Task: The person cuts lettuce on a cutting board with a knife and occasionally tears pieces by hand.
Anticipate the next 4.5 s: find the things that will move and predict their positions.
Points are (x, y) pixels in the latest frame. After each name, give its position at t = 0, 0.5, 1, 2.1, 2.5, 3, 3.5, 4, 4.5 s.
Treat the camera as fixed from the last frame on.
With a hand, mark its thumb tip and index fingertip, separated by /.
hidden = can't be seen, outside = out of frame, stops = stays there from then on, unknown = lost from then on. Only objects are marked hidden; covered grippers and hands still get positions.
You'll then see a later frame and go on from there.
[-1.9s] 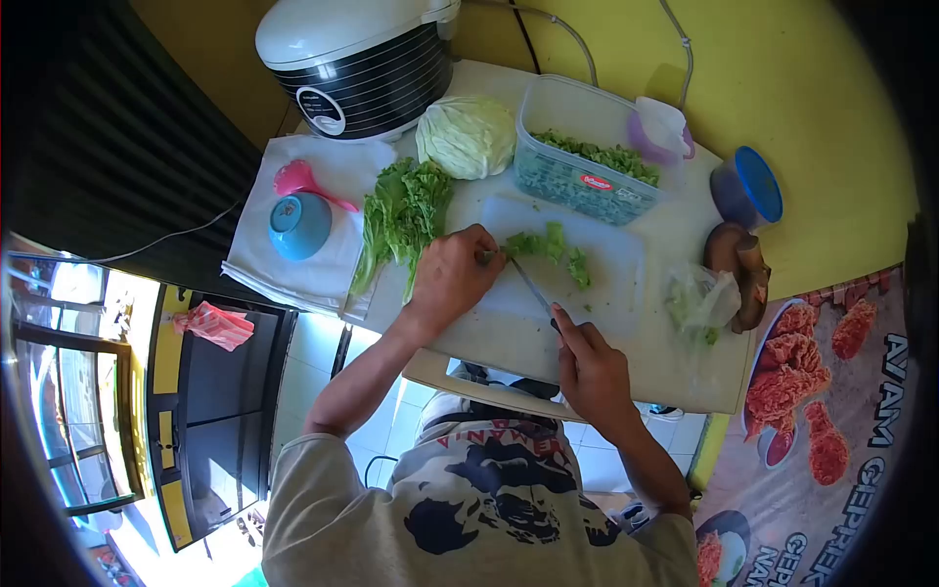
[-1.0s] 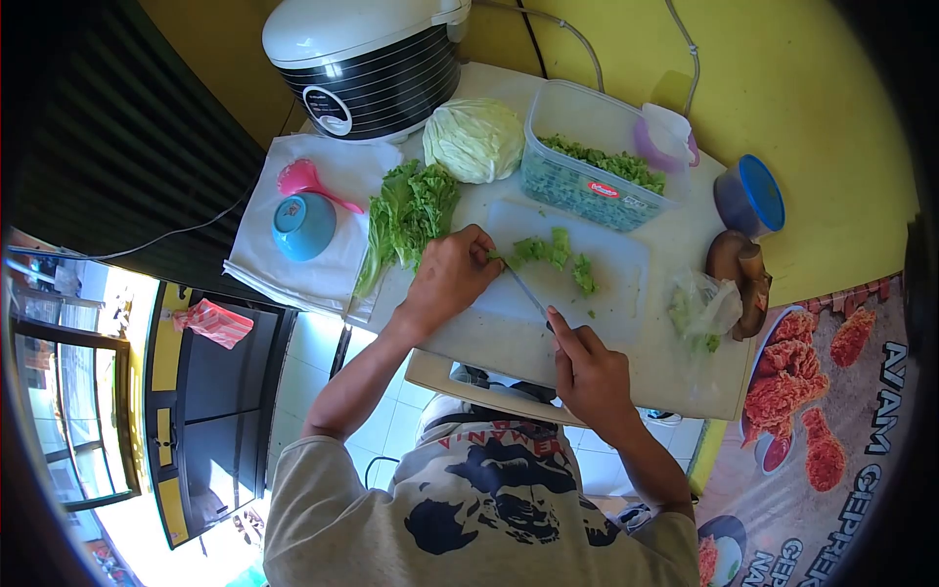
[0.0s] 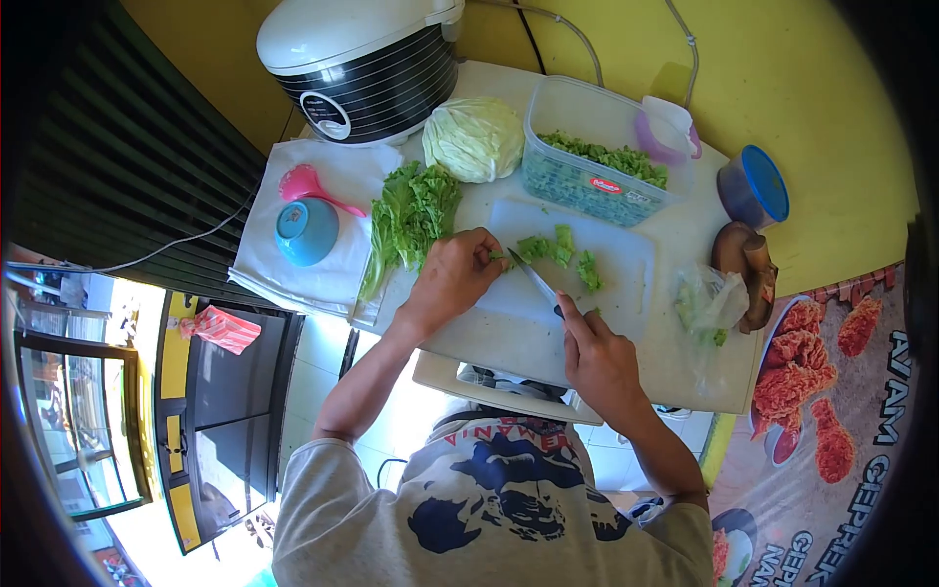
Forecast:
black-handled knife: (549, 292) (559, 247) (538, 237) (529, 298) (562, 299) (583, 301) (576, 307) (584, 311) (600, 311)
small lettuce piece: (502, 261) (532, 278) (513, 276) (507, 268) (510, 253) (534, 250) (515, 247) (578, 132) hidden
small lettuce scrap: (534, 248) (534, 248) (534, 248) (534, 248) (534, 248) (534, 248) (534, 248) (534, 248) (548, 270)
left hand: (503, 263)/(493, 251) (537, 288)/(531, 281) (505, 285)/(495, 282) (497, 276)/(490, 275) (510, 268)/(502, 246) (526, 256)/(528, 241) (510, 254)/(509, 239) (571, 145)/(565, 119) (532, 272)/(542, 252)
right hand: (568, 336)/(561, 291) (551, 293)/(570, 246) (541, 280)/(550, 230) (550, 361)/(539, 308) (572, 353)/(572, 304) (591, 350)/(594, 303) (588, 354)/(588, 309) (599, 353)/(595, 309) (615, 358)/(614, 314)

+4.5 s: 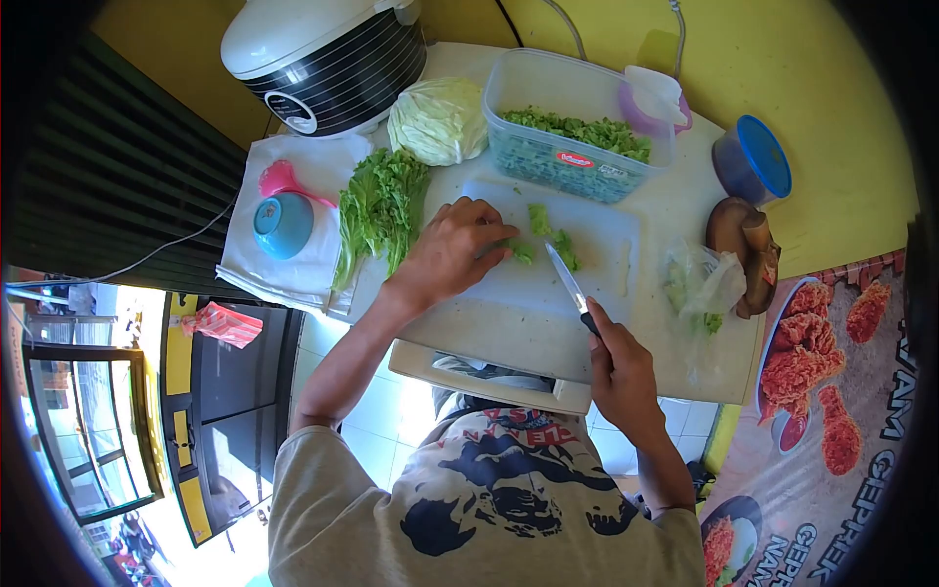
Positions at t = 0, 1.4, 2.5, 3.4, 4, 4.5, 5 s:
black-handled knife: (577, 295) (541, 288) (557, 279) (572, 290) (550, 286) (529, 286) (527, 284)
small lettuce piece: (538, 220) (538, 220) (538, 220) (541, 223) (496, 224) (489, 238) (485, 246)
left hand: (503, 255)/(513, 234) (500, 261)/(503, 248) (515, 247)/(520, 232) (530, 215)/(540, 199) (499, 233)/(500, 213) (491, 248)/(489, 225) (476, 251)/(470, 236)
right hand: (595, 346)/(590, 299) (558, 345)/(549, 291) (570, 328)/(567, 283) (588, 344)/(582, 296) (567, 339)/(562, 292) (547, 341)/(538, 291) (547, 342)/(536, 291)

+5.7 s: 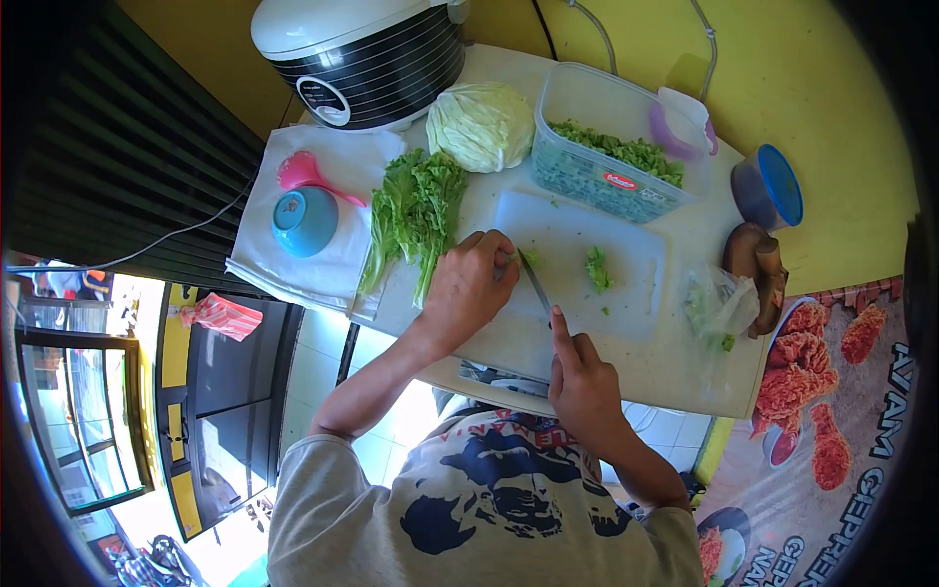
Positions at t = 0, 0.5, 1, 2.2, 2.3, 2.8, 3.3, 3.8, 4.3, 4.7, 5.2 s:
black-handled knife: (546, 302) (550, 309) (584, 287) (632, 292) (639, 291) (639, 289) (589, 255) (595, 239) (593, 238) (558, 238) (575, 307)
small lettuce piece: (525, 258) (532, 262) (539, 265) (607, 145) hidden hidden hidden hidden hidden hidden hidden
curly lettuce piece: (597, 269) (597, 269) (597, 269) (597, 269) (597, 269) (595, 283) (564, 276) (566, 274) (544, 272) (543, 260) (544, 259)
left hand: (509, 263)/(505, 253) (501, 261)/(496, 255) (528, 261)/(526, 249) (602, 175)/(613, 156) (602, 240)/(617, 219) (590, 277)/(588, 269) (566, 289)/(575, 258) (550, 282)/(549, 275) (557, 286)/(558, 280) (538, 266)/(528, 247) (536, 266)/(525, 246)
right hand: (555, 360)/(556, 309) (567, 369)/(564, 319) (590, 336)/(595, 291) (631, 339)/(643, 294) (638, 336)/(651, 293) (617, 312)/(641, 273) (571, 291)/(575, 280) (572, 282)/(574, 281) (571, 282)/(571, 273) (568, 264)/(577, 236) (586, 363)/(588, 312)

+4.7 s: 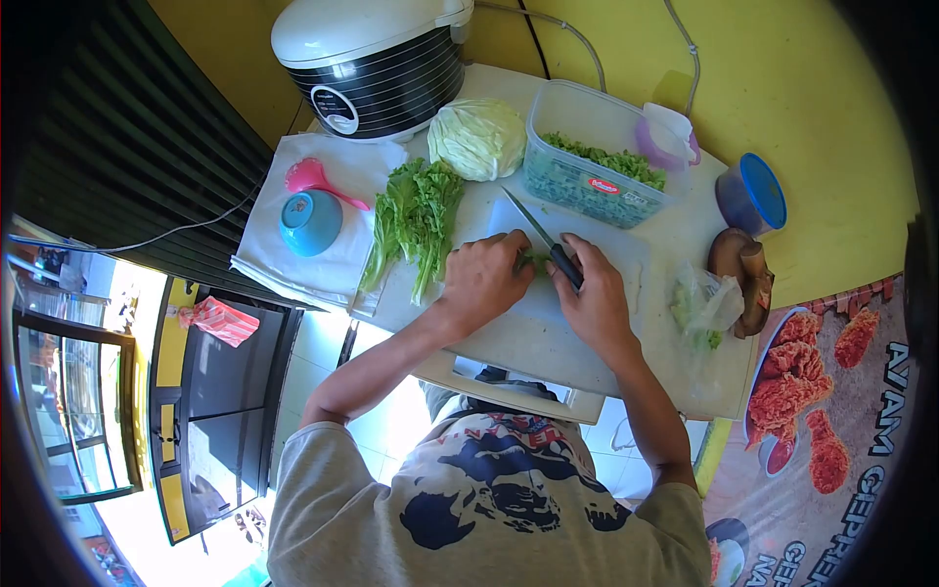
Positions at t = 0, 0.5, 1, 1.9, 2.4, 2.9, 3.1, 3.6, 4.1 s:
black-handled knife: (547, 239) (564, 304) (553, 285) (571, 239) (548, 225) (550, 289) (551, 295) (551, 277) (549, 305)
left hand: (529, 266)/(520, 250) (528, 267)/(516, 248) (528, 268)/(517, 249) (543, 283)/(542, 271) (520, 260)/(512, 255) (512, 254)/(502, 257) (513, 255)/(501, 256) (514, 255)/(502, 260) (504, 262)/(500, 253)
right hand: (557, 264)/(565, 238) (575, 359)/(576, 308) (566, 345)/(563, 288) (556, 284)/(563, 259) (548, 263)/(554, 242) (562, 348)/(560, 293) (563, 359)/(562, 301) (565, 339)/(564, 279) (566, 356)/(562, 302)

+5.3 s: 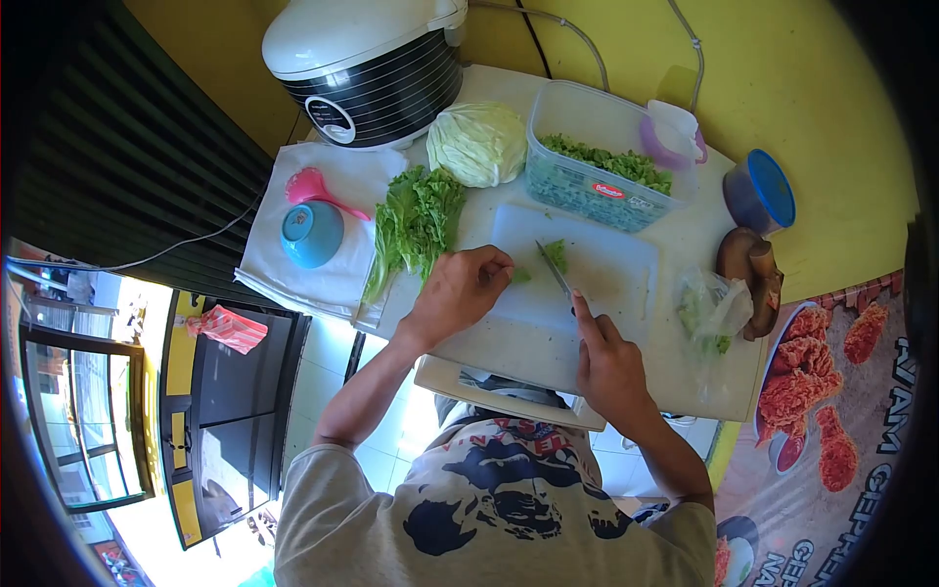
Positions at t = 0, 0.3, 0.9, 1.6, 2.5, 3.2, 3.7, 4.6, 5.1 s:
black-handled knife: (566, 289) (547, 314) (543, 315) (530, 302) (563, 300) (594, 300) (595, 292) (600, 291) (603, 298)
curly lettuce piece: (519, 274) (516, 275) (514, 274) (510, 271) (532, 265) (544, 269) (544, 269) (587, 151) hidden
left hand: (509, 273)/(506, 265) (503, 273)/(504, 258) (498, 284)/(494, 265) (495, 283)/(492, 265) (521, 287)/(519, 248) (530, 289)/(538, 245) (526, 277)/(543, 246) (590, 170)/(586, 148) (492, 160)/(483, 147)
right hand: (582, 348)/(578, 293) (569, 365)/(559, 315) (563, 370)/(556, 318) (550, 366)/(542, 308) (583, 355)/(577, 302) (605, 346)/(606, 302) (610, 334)/(608, 294) stops

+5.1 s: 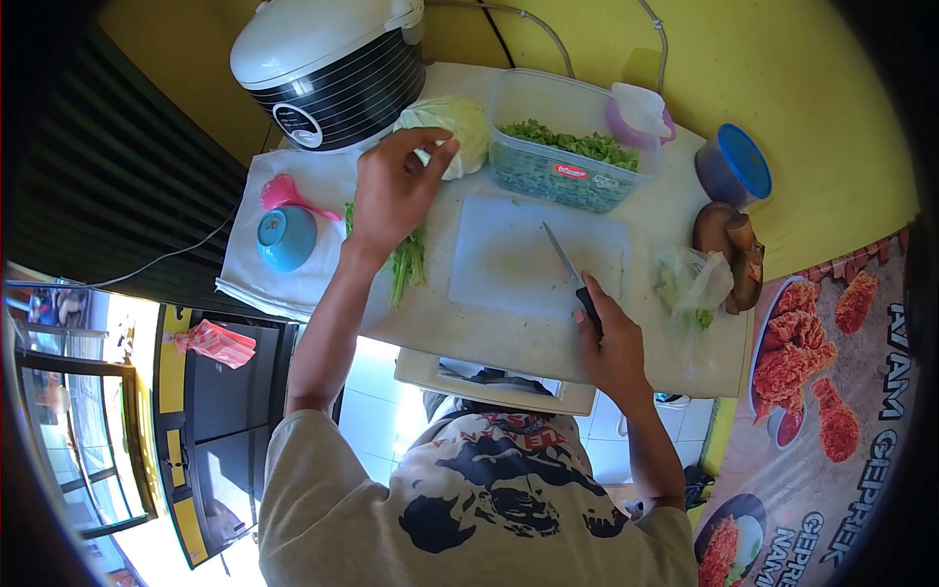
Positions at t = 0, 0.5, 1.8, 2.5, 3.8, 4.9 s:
black-handled knife: (575, 279) (573, 271) (622, 248) (561, 271) (578, 241) (590, 229)
large lettuce leaf: hidden (351, 237) (553, 256) (525, 280) (533, 285) (534, 256)
left hand: (450, 150)/(442, 138) (358, 250)/(348, 241) (529, 291)/(524, 254) (535, 288)/(535, 253) (527, 310)/(537, 252) (518, 238)/(518, 239)
right hand: (580, 315)/(586, 272) (574, 307)/(582, 267) (566, 284)/(575, 272) (547, 292)/(553, 272) (562, 263)/(563, 261) (542, 278)/(549, 261)

